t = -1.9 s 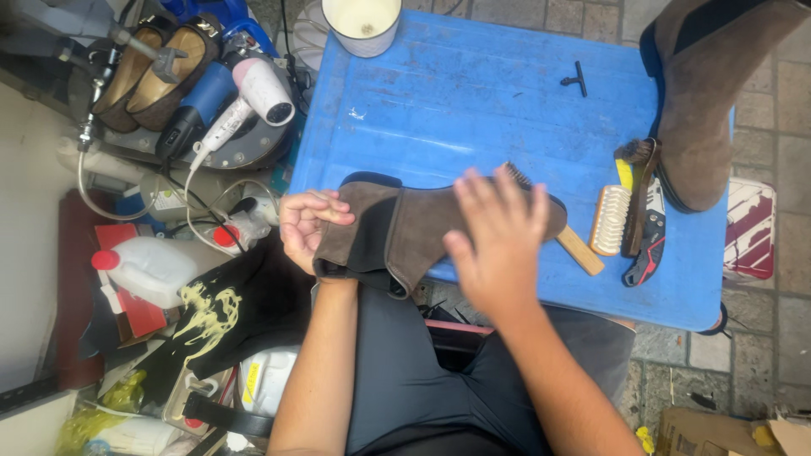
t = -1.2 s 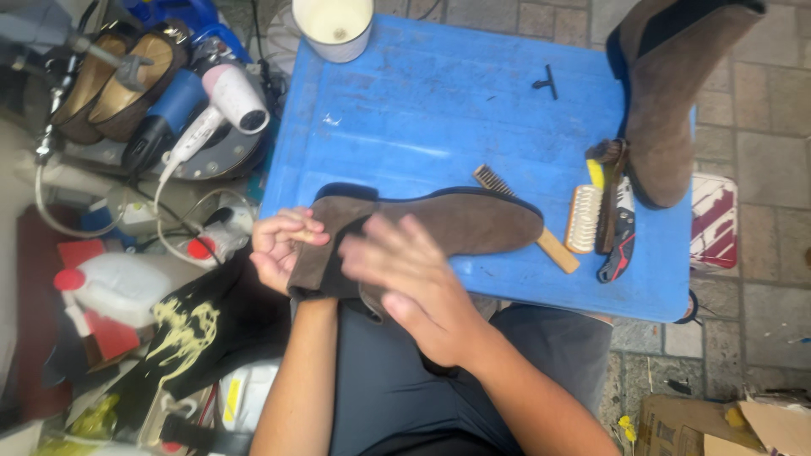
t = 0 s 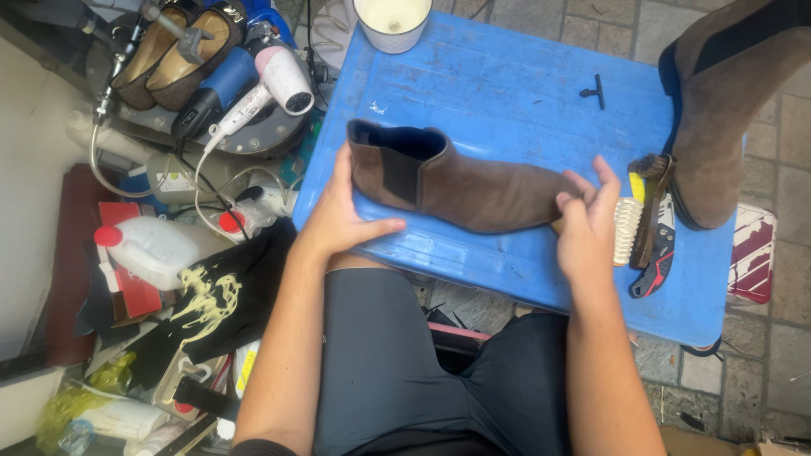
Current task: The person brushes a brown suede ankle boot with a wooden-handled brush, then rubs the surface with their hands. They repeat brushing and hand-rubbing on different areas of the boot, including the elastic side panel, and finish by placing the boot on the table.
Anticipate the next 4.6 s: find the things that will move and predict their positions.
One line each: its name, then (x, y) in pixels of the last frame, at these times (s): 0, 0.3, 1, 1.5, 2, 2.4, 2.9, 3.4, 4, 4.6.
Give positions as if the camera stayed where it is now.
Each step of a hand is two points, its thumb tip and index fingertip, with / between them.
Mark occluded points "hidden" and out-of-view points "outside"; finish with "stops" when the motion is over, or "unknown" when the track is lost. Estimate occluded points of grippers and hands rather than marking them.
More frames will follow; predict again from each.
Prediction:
brown suede ankle boot: (454, 185) (454, 161) (499, 151) (498, 148) (499, 147) (515, 147) (518, 144) (487, 161) (482, 169) (515, 168)
wooden-handled brush: (556, 224) (556, 224) (556, 224) (556, 224) (556, 224) (556, 224) (556, 224) (556, 224) (556, 224) (602, 245)
left hand: (397, 219)/(358, 131) (418, 217)/(374, 144) (397, 195)/(398, 196) (494, 277)/(505, 214) (507, 295)/(510, 210) (512, 231)/(507, 155) (508, 200)/(451, 122) (383, 192)/(391, 194) (408, 205)/(419, 200) (461, 252)/(447, 198)
right hand: (569, 197)/(598, 159) (606, 156)/(598, 125) (486, 244)/(497, 192) (491, 241)/(504, 202) (481, 244)/(505, 195) (479, 248)/(505, 197) (487, 243)/(509, 196) (507, 239)/(502, 191) (536, 235)/(512, 189) (561, 259)/(582, 222)

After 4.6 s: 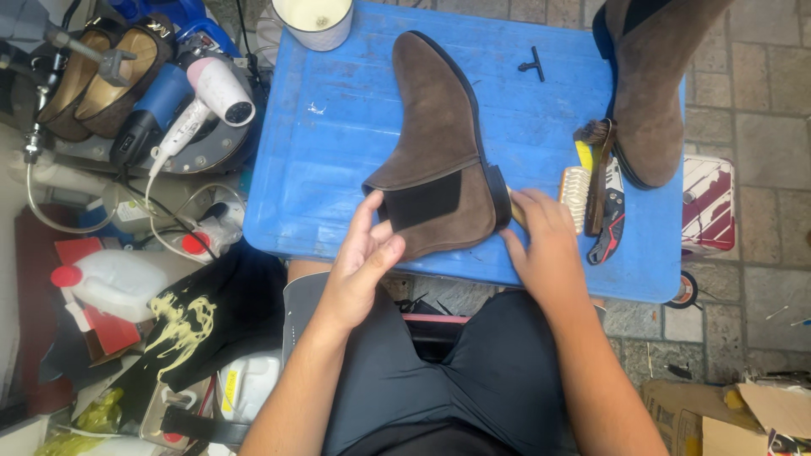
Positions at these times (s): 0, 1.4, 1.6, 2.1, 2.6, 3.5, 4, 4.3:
wooden-handled brush: (518, 212) (507, 254) (469, 278) (496, 254) (463, 282) (503, 262) (525, 193) (502, 228)
left hand: (396, 242)/(382, 192) (407, 297)/(388, 194) (412, 297)/(386, 192) (399, 289)/(381, 194) (401, 286)/(387, 188) (418, 263)/(391, 192) (401, 261)/(393, 189) (416, 273)/(402, 184)
right hand: (505, 234)/(515, 194) (494, 277)/(505, 262) (479, 287)/(488, 265) (488, 275)/(499, 264) (471, 289)/(481, 267) (501, 275)/(512, 253) (522, 209)/(534, 188) (503, 244)/(509, 220)

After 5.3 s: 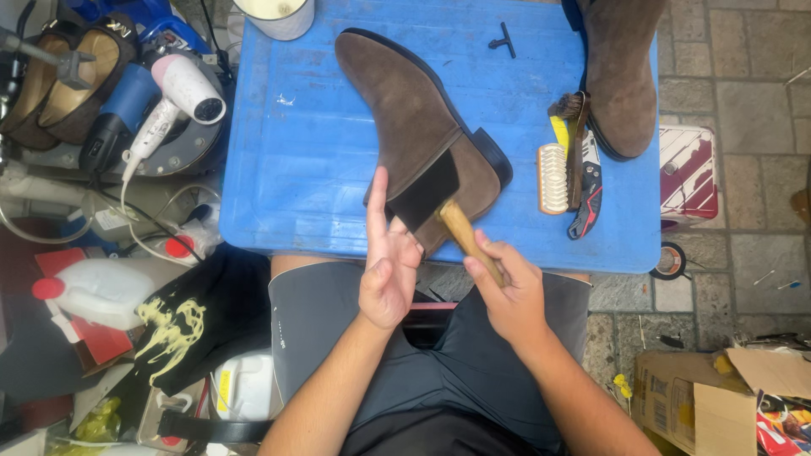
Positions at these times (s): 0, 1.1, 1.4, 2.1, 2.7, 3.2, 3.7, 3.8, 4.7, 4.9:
brown suede ankle boot: (418, 139) (448, 101) (432, 106) (418, 105) (421, 110) (418, 108) (431, 116) (417, 118) (398, 179) (397, 179)
wooden-handled brush: (470, 242) (527, 240) (476, 238) (460, 225) (466, 226) (478, 213) (536, 266) (543, 268) (510, 216) (511, 219)
left hand: (387, 263)/(377, 169) (490, 160)/(471, 152) (428, 158)/(431, 163) (423, 153)/(424, 160) (425, 155)/(426, 164) (427, 168)/(442, 155) (443, 179)/(427, 163) (462, 191)/(441, 176) (349, 244)/(236, 176) (363, 251)/(229, 190)
right hand: (472, 263)/(477, 246) (524, 254)/(521, 232) (472, 251)/(466, 228) (455, 238)/(449, 219) (458, 236)/(451, 216) (485, 223)/(488, 199) (505, 273)/(525, 280) (493, 271)/(520, 274) (458, 236)/(492, 225) (458, 233)/(489, 218)

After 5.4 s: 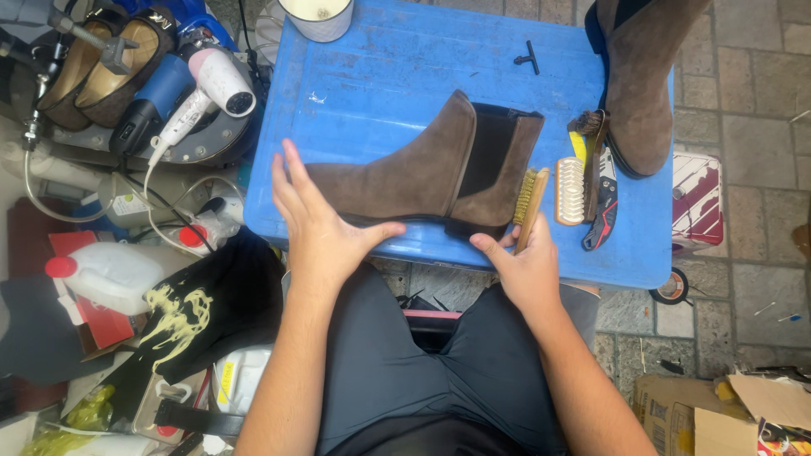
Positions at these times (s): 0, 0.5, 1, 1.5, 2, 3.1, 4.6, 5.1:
brown suede ankle boot: (428, 172) (431, 155) (432, 158) (436, 154) (430, 159) (430, 151) (439, 162) (437, 162)
wooden-handled brush: (527, 222) (500, 224) (526, 216) (499, 215) (533, 221) (511, 212) (563, 231) (529, 258)
left hand: (404, 230)/(277, 145) (406, 209)/(291, 111) (404, 213)/(294, 109) (410, 206)/(301, 105) (406, 206)/(304, 107) (405, 208)/(307, 110) (400, 191)/(315, 74) (398, 178)/(301, 103)
right hand: (476, 240)/(514, 230) (507, 243)/(512, 216) (530, 232)/(541, 213) (504, 228)/(510, 204) (531, 234)/(540, 204) (509, 229)/(520, 204) (573, 233)/(572, 226) (486, 253)/(523, 235)

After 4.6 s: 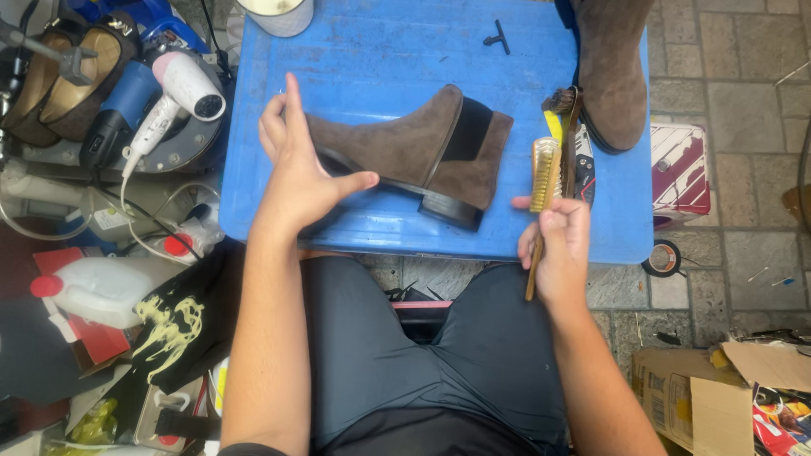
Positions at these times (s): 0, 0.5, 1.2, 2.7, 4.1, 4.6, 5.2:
brown suede ankle boot: (412, 152) (411, 152) (406, 127) (395, 124) stops
wooden-handled brush: (541, 213) (510, 243) (484, 224) (471, 216) (471, 214) (501, 180) (455, 219)
left hand: (376, 184)/(279, 71) (372, 171)/(269, 102) (359, 108)/(285, 57) (446, 220)/(380, 164) (447, 219)/(381, 169) stops
right hand: (550, 214)/(550, 207) (467, 240)/(503, 220) (437, 213)/(475, 189) (470, 232)/(480, 205) (464, 228)/(476, 201) (488, 192)/(502, 172) (455, 232)/(468, 203)

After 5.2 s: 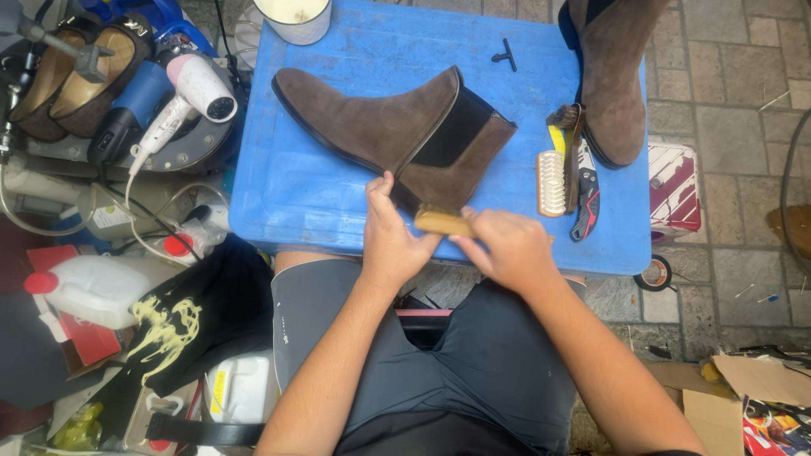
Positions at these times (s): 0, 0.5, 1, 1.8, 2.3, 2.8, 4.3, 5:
brown suede ankle boot: (398, 132) (402, 128) (400, 130) (405, 129) (401, 130) (401, 130) (390, 128) (380, 142)
wooden-handled brush: (459, 227) (479, 229) (461, 221) (474, 220) (460, 208) (461, 218) (508, 171) (476, 230)
left hand: (447, 227)/(389, 177) (448, 223)/(388, 167) (443, 222)/(386, 167) (447, 225)/(392, 173) (451, 223)/(388, 167) (451, 226)/(381, 163) (444, 227)/(361, 165) (431, 232)/(349, 162)
right hand: (459, 240)/(472, 211) (472, 243)/(486, 216) (462, 237)/(473, 210) (466, 230)/(478, 210) (453, 224)/(468, 198) (459, 228)/(475, 203) (497, 183)/(519, 176) (470, 246)/(481, 218)

